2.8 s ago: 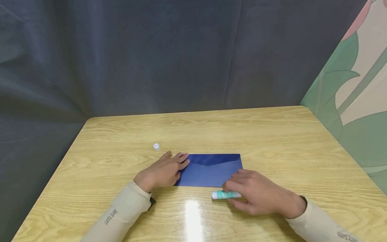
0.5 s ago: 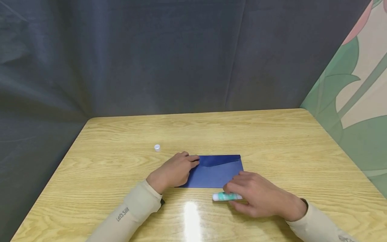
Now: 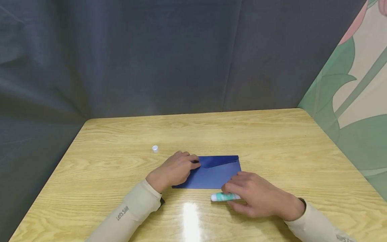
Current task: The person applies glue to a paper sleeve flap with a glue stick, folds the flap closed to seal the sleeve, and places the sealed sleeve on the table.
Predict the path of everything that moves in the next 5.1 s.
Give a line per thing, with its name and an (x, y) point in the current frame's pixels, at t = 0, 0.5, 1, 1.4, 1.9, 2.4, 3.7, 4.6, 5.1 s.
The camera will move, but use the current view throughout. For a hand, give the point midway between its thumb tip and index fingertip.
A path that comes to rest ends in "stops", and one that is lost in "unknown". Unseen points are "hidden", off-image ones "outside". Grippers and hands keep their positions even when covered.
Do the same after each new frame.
blue paper sleeve: (207, 172) (207, 172) (207, 171) (207, 171) (200, 172) stops
left hand: (201, 166) (204, 168) (204, 166) (206, 170) (207, 170) (205, 170) (222, 168) (224, 167) (218, 167)

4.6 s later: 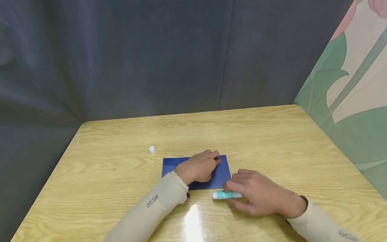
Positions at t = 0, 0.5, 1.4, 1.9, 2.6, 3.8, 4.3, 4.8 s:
blue paper sleeve: (196, 173) (196, 173) (195, 172) (195, 167) (194, 151) stops
green and white glue stick: (227, 194) (227, 195) (226, 196) (226, 197) (226, 196) (218, 180) (204, 174) (202, 175)
left hand: (221, 165) (214, 166) (195, 197) (193, 189) (192, 172) (191, 176) (197, 171) (200, 176)
right hand: (233, 197) (231, 198) (231, 198) (231, 198) (231, 197) (224, 181) (211, 176) (208, 177)

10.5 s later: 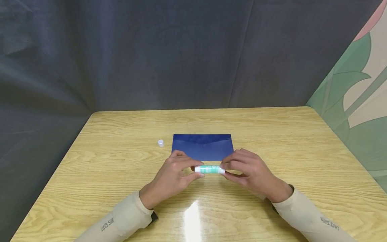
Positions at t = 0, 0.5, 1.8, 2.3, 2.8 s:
right hand: (225, 172) (224, 170) (224, 170) (229, 167) (218, 171)

